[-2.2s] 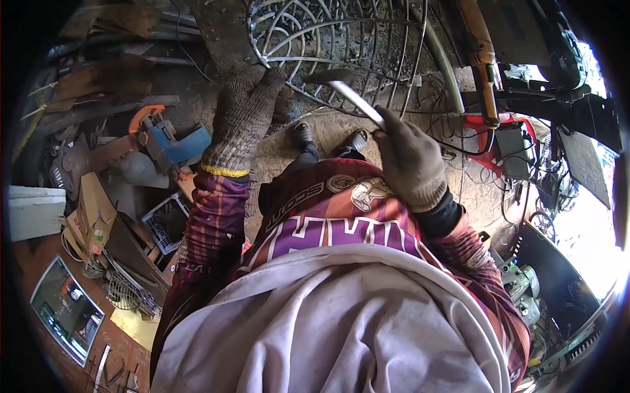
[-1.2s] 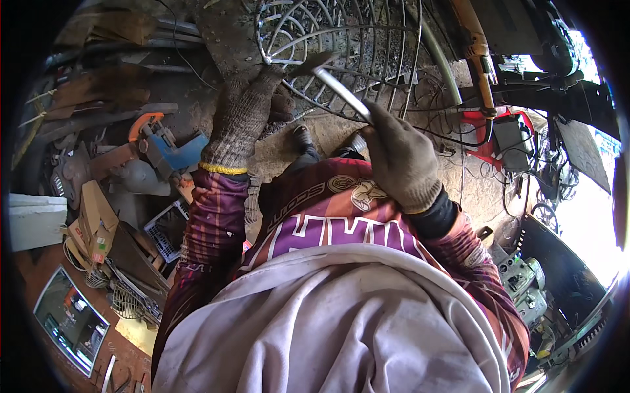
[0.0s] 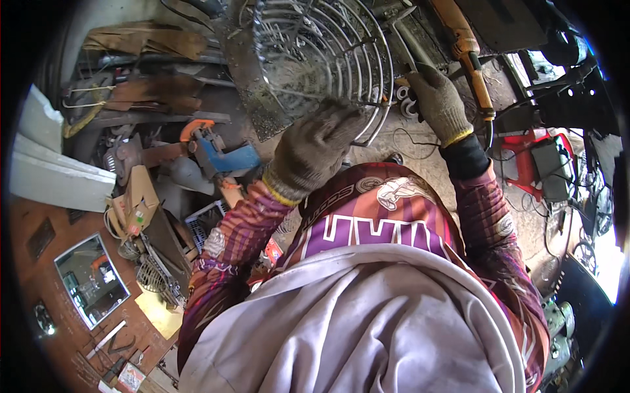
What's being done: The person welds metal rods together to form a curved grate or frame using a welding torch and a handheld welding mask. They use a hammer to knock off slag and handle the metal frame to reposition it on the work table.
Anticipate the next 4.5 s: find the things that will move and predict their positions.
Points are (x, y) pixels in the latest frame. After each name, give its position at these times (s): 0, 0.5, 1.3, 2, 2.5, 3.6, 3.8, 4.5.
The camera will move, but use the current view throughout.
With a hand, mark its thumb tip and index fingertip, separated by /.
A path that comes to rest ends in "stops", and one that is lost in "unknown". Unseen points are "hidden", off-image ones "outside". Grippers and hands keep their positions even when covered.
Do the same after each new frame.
curved metal rod grate: (323, 69) (245, 83) (226, 91) (213, 80) (214, 78) (201, 79) (205, 75) (216, 66)
left hand: (348, 139)/(360, 115) (181, 103)/(205, 70) (171, 104)/(182, 72) (166, 102)/(172, 68) (154, 106)/(163, 70) (134, 118)/(139, 103) (147, 110)/(154, 78) (169, 92)/(175, 57)
right hand: (411, 77)/(409, 79) (399, 72)/(404, 58) (400, 69)/(408, 54) (397, 75)/(409, 56) (410, 81)/(425, 53) (343, 122)/(333, 99) (286, 123)/(268, 78) (303, 106)/(291, 85)

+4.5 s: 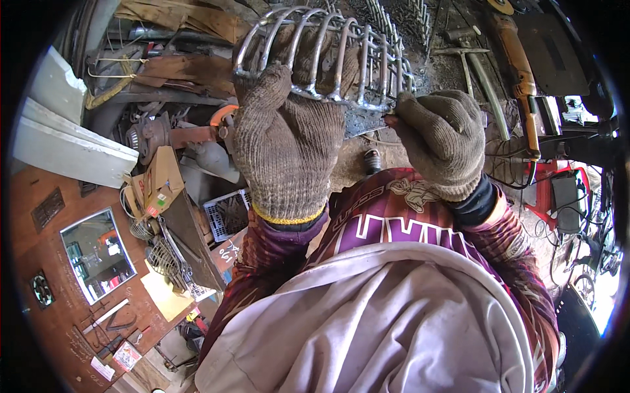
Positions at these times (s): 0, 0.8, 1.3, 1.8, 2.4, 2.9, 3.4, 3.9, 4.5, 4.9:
curved metal rod grate: (325, 59) (351, 48) (348, 60) (344, 75) (317, 81) (351, 12) outside (396, 14) (394, 14) (391, 14)
left hand: (266, 74)/(272, 35) (243, 36)/(289, 11) (250, 57)/(285, 40) (301, 92)/(297, 64) (188, 95)/(226, 70) (225, 8)/outside outside outside (310, 9)/(334, 9) (341, 29)/(333, 14)
right hand: (400, 124)/(401, 103) (412, 118)/(418, 97) (412, 125)/(416, 106) (412, 122)/(414, 102) (442, 116)/(457, 74) (491, 124)/(485, 103) (479, 132)/(476, 112) (474, 134)/(470, 119) (477, 136)/(472, 122) (466, 136)/(462, 122)

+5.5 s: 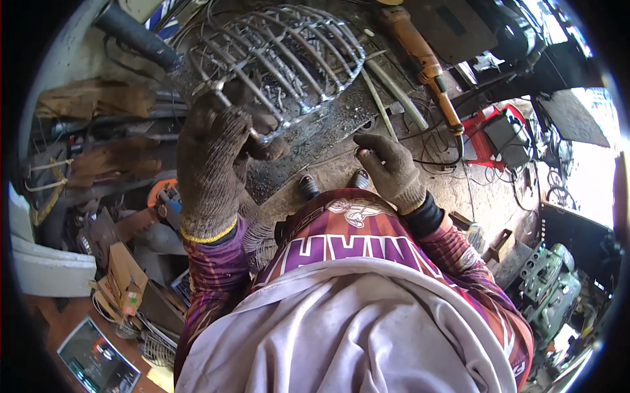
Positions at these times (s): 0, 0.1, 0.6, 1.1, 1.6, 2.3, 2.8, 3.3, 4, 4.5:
curved metal rod grate: (276, 69) (290, 64) (266, 66) (285, 62) stops
handheld welding mask: (451, 24) (451, 24) (451, 24) (451, 24) (451, 24) (471, 13) (407, 157) (336, 199) (160, 249) (171, 217)
welding electrode holder with rod: (522, 67) (522, 67) (522, 67) (513, 56) (521, 59) (537, 128) (536, 122) (515, 151) (465, 146) (450, 148)
left hand: (233, 120)/(228, 92) (235, 125)/(225, 95) (190, 124)/(201, 104) (390, 145)/(383, 131) (447, 51)/(444, 29) (466, 34)/(457, 31) (357, 217)/(338, 179) (281, 269)/(275, 239) (196, 337)/(179, 304) (194, 323)/(177, 289)
right hand: (363, 156)/(360, 142) (367, 155)/(363, 139) (515, 106)/(521, 99) (521, 67)/(508, 58) (528, 71)/(527, 65) (534, 130)/(530, 120) (529, 139)/(513, 123) (486, 184)/(478, 145) (446, 201)/(435, 151) (435, 204)/(423, 163)

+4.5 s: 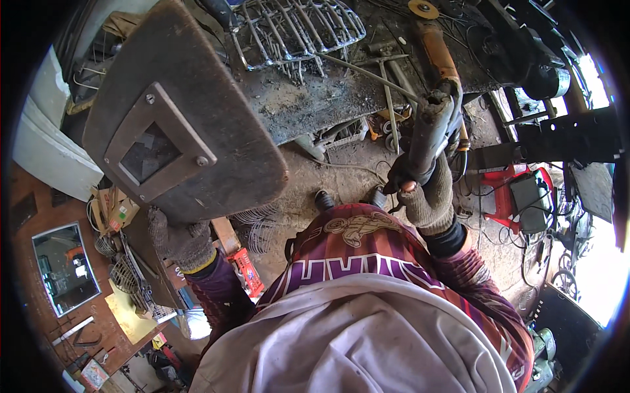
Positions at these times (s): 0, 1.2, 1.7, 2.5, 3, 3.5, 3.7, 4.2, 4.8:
handheld welding mask: (177, 128) (298, 117) (301, 116) (303, 116) (315, 111) (309, 110) (234, 107) (161, 102) (168, 97)
welding electrode holder with rod: (429, 136) hidden hidden hidden hidden hidden (468, 121) (449, 122) (454, 121)
left hand: (152, 220)/(154, 186) (211, 204)/(174, 177) (226, 201)/(201, 190) (218, 215)/(202, 189) (208, 205)/(196, 181) (200, 211)/(181, 186) (151, 212)/(137, 188) (117, 216)/(118, 182) (125, 204)/(125, 176)
right hand: (401, 188)/(406, 154) (399, 185)/(407, 145) (403, 180)/(419, 136) (409, 184)/(421, 138) (436, 158)/(421, 138) (420, 171)/(424, 133) (440, 169)/(435, 127) (421, 171)/(417, 136) (426, 173)/(419, 134)

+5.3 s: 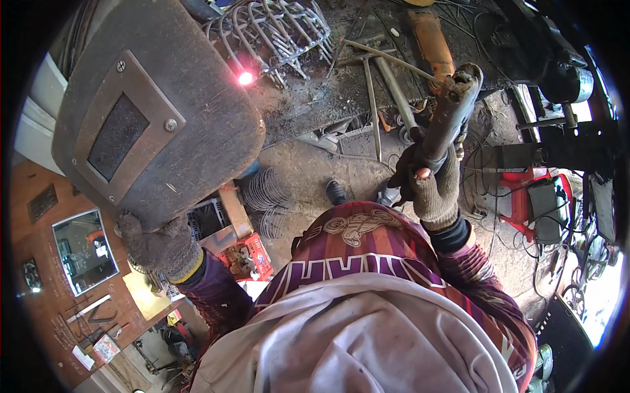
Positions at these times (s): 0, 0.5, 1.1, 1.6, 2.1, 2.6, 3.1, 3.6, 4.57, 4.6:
handheld welding mask: (153, 118) (161, 119) (141, 118) (161, 119) (241, 103) (288, 96) (110, 111) (131, 112) (142, 112) (147, 110)
welding electrode holder with rod: (447, 118) (441, 106) (426, 101) (414, 97) (414, 97) (417, 95) (421, 94) stops
left hand: (154, 206)/(131, 207) (162, 204)/(134, 202) (134, 224)/(120, 207) (170, 215)/(131, 214) (152, 230)/(162, 179) (183, 216)/(190, 157) (92, 237)/(94, 199) (117, 207)/(104, 199) (112, 210)/(106, 194) (115, 208)/(109, 193)
right hand: (418, 173)/(413, 134) (418, 159)/(412, 132) (411, 152)/(401, 130) (407, 153)/(391, 125) (405, 153)/(391, 127) (402, 149)/(396, 117) (408, 148)/(393, 123) (408, 154)/(392, 124) stops

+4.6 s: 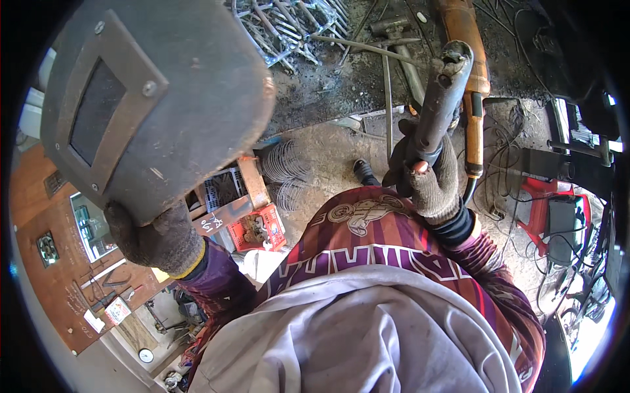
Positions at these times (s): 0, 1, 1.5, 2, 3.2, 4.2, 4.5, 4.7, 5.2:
handheld welding mask: (148, 106) (151, 107) (170, 196) (254, 188) (200, 139) (214, 65) (194, 52) (193, 49) (199, 67)
welding electrode holder with rod: (441, 101) (456, 105) (470, 107) (472, 118) (423, 182) (361, 198) (357, 186) (358, 185) (358, 181)
left hand: (121, 205)/(116, 187) (142, 200)/(123, 192) (145, 256)/(130, 228) (210, 231)/(212, 217) (162, 196)/(165, 172) (148, 116)/(155, 99) (141, 107)/(151, 90) (140, 104)/(149, 85) (139, 117)/(144, 95)
right hand: (416, 171)/(406, 123) (424, 165)/(419, 117) (435, 162)/(427, 117) (433, 174)/(430, 132) (356, 224)/(397, 178) (304, 208)/(360, 194) (306, 202)/(357, 193) unknown

